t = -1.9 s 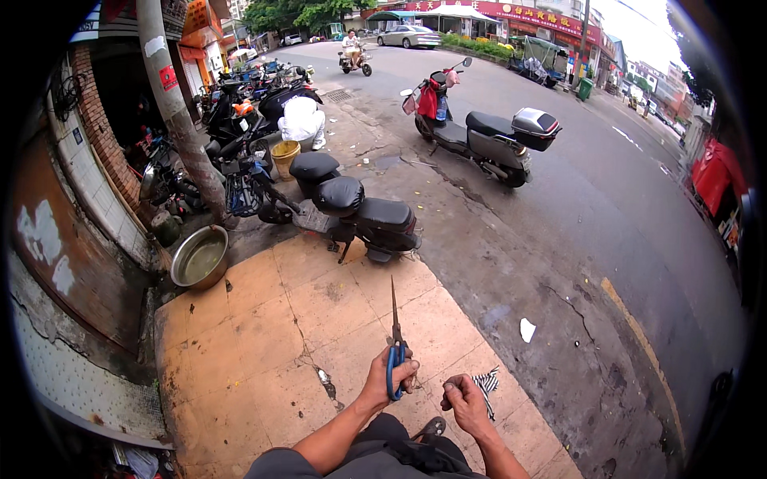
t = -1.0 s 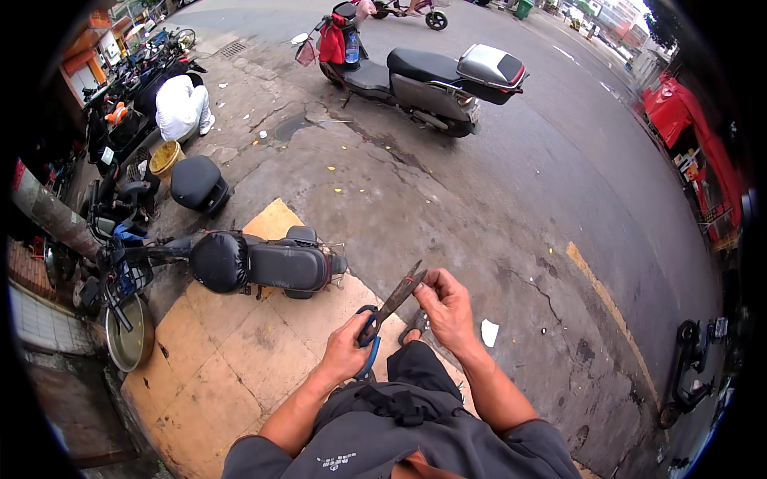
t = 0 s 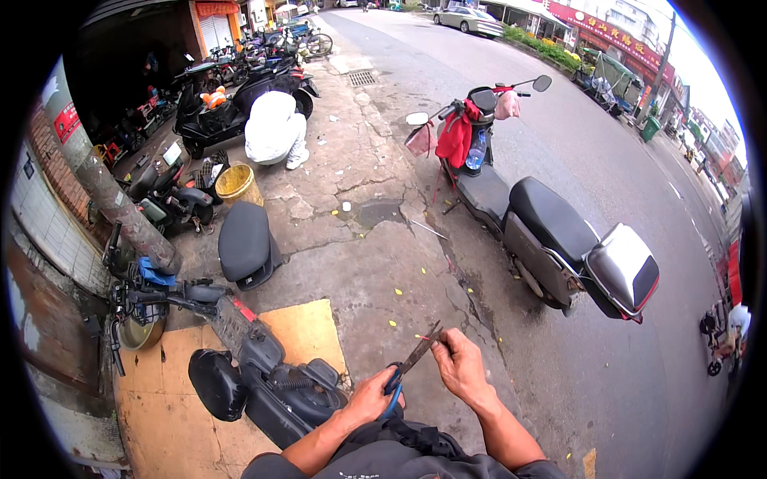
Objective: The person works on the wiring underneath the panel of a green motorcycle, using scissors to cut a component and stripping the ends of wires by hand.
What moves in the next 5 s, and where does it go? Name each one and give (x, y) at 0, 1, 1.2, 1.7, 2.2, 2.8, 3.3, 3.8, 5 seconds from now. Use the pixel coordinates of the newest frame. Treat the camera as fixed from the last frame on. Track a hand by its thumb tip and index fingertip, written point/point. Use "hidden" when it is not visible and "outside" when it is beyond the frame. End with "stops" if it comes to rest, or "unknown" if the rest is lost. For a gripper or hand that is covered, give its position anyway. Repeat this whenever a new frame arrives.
blue-handled scissors: (404, 369) (323, 183) (310, 157) (309, 112) (325, 93) (342, 73) (355, 60) (354, 51) (324, 45)
short piece of thin red wire: (431, 340) (329, 152) (317, 129) (316, 93) (333, 76) (350, 61) (360, 50) (357, 44) (332, 40)
left hand: (399, 389)/(399, 370) (326, 193)/(322, 188) (310, 163)/(311, 162) (307, 115)/(311, 117) (323, 94)/(326, 96) (339, 73)/(341, 75) (353, 59)/(356, 62) (352, 50)/(355, 53) (330, 43)/(328, 46)
right hand: (438, 347)/(443, 343) (329, 152)/(331, 157) (316, 129)/(318, 133) (316, 93)/(316, 95) (334, 76)/(333, 78) (350, 60)/(350, 61) (360, 50)/(360, 51) (358, 43)/(358, 45) (331, 40)/(332, 41)

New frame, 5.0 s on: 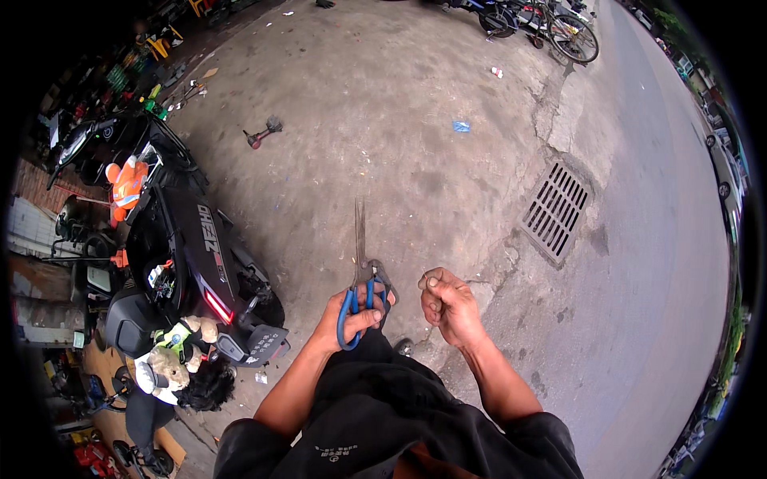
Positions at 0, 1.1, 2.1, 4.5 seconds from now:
blue-handled scissors: (363, 273) (343, 26) outside outside
short piece of thin red wire: (436, 281) (360, 25) outside outside
left hand: (382, 313)/(384, 291) (364, 32)/(354, 29) outside outside
right hand: (431, 279)/(424, 287) (361, 23)/(359, 26) outside outside

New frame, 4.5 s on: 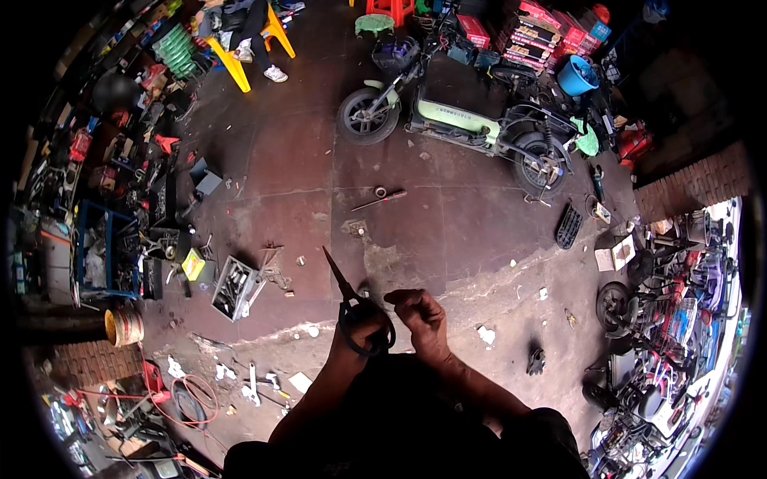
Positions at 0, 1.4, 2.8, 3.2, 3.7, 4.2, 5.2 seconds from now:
blue-handled scissors: (352, 301) (364, 155) (380, 162) (382, 164) (383, 164) (382, 164) (384, 157)
short piece of thin red wire: (389, 304) (402, 152) stops
left hand: (379, 323)/(378, 320) (353, 156)/(357, 153) (374, 166)/(379, 165) (373, 166)/(378, 162) (374, 167)/(379, 163) (376, 166)/(380, 169) (379, 159)/(382, 166)
right hand: (399, 311)/(400, 306) (402, 150)/(400, 152) stops

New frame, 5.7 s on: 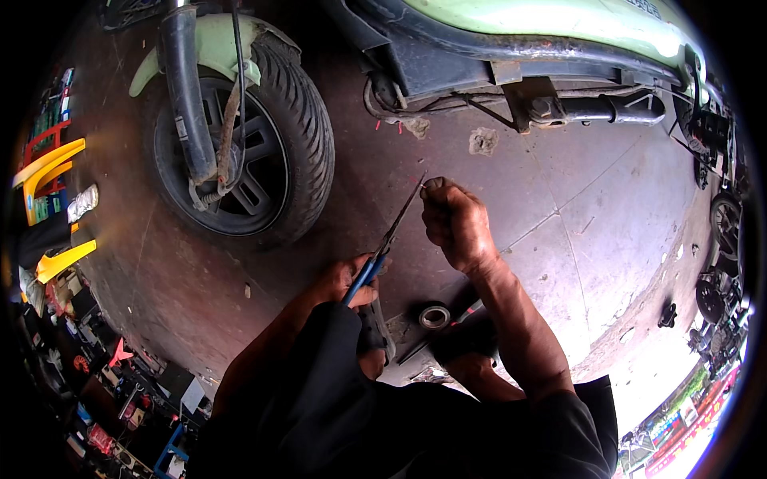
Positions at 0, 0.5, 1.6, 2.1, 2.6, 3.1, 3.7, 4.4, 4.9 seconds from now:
blue-handled scissors: (381, 251) (371, 237) (401, 190) (339, 234) (375, 230) (377, 195) (389, 173) (391, 184) (384, 187)
short piece of thin red wire: (423, 186) (421, 205) (437, 226) stops
left hand: (377, 295)/(386, 264) (374, 290)/(385, 268) (407, 214)/(396, 207) (341, 287)/(339, 257) (387, 262)/(371, 233) (386, 234)/(358, 199) (397, 202)/(371, 176) (405, 218)/(396, 186) (406, 229)/(407, 201)
right hand: (436, 190)/(435, 198) (429, 202)/(429, 206) (421, 144)/(425, 137) (410, 132)/(405, 135) (401, 130)/(400, 127) (407, 120)/(397, 125) (406, 119)/(404, 129) (403, 115)/(399, 136) (401, 115)/(396, 133)

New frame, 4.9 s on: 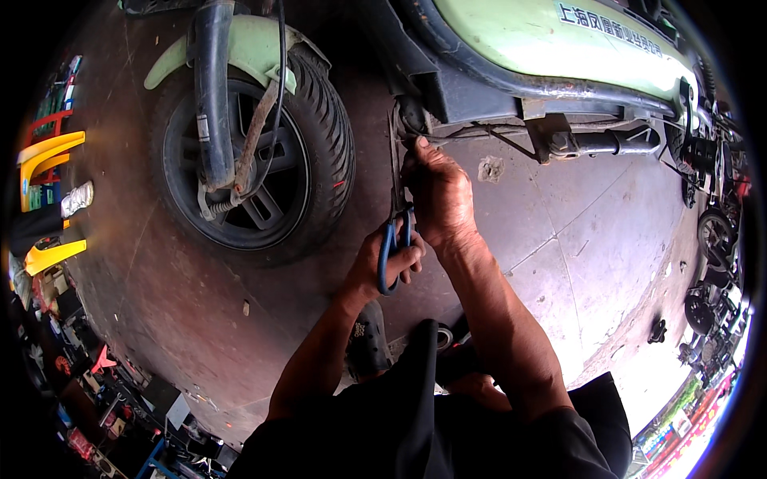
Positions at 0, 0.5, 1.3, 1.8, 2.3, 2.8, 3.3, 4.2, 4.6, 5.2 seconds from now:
blue-handled scissors: (398, 210) (349, 270) (343, 217) (338, 187) (336, 184) (344, 188) (352, 172) (351, 198) (331, 245) (339, 242)
black scooter cable with red wire ends: (415, 143) (425, 151) (426, 150) (429, 150) (432, 154) (430, 151) (440, 148) (428, 145) (428, 145) (435, 143)
left hand: (419, 251)/(419, 224) (350, 326)/(361, 291) (317, 277)/(330, 260) (297, 241)/(311, 229) (293, 219)/(300, 197) (283, 217)/(295, 190) (300, 219)/(304, 197) (283, 223)/(292, 201) (299, 292)/(308, 264) (304, 287)/(303, 237)
right hand: (423, 141)/(416, 157) (450, 161)/(427, 167) (424, 161)/(425, 164) (425, 165)/(425, 169) (428, 164)/(424, 173) (443, 164)/(431, 170) (449, 151)/(438, 152) (426, 188)/(415, 190) (441, 174)/(434, 169) (449, 142)/(439, 146)

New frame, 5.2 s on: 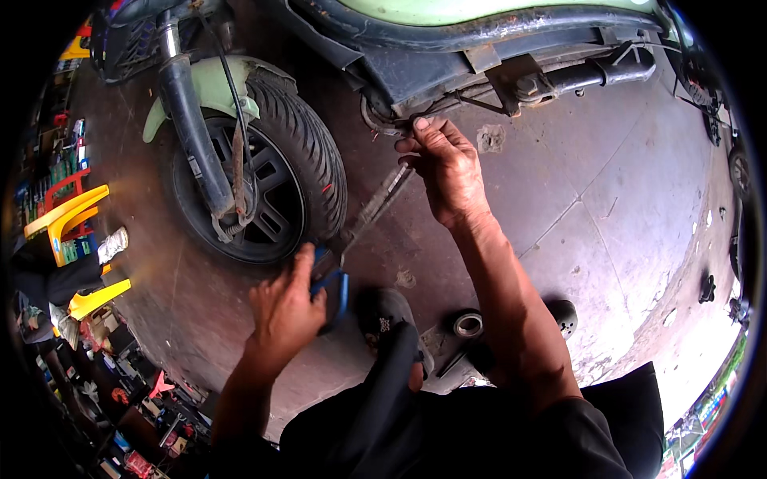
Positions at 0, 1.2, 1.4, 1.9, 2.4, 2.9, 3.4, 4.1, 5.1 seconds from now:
blue-handled scissors: (344, 243) (300, 192) (308, 186) (301, 185) (299, 185) (302, 185) (303, 176) (302, 167) (306, 167)
left hand: (317, 291)/(307, 245) (251, 235)/(255, 177) (253, 223)/(262, 171) (245, 239)/(251, 174) (251, 234)/(254, 176) (249, 235)/(255, 175) (238, 213)/(246, 171) (239, 209)/(244, 160) (243, 198)/(251, 172)

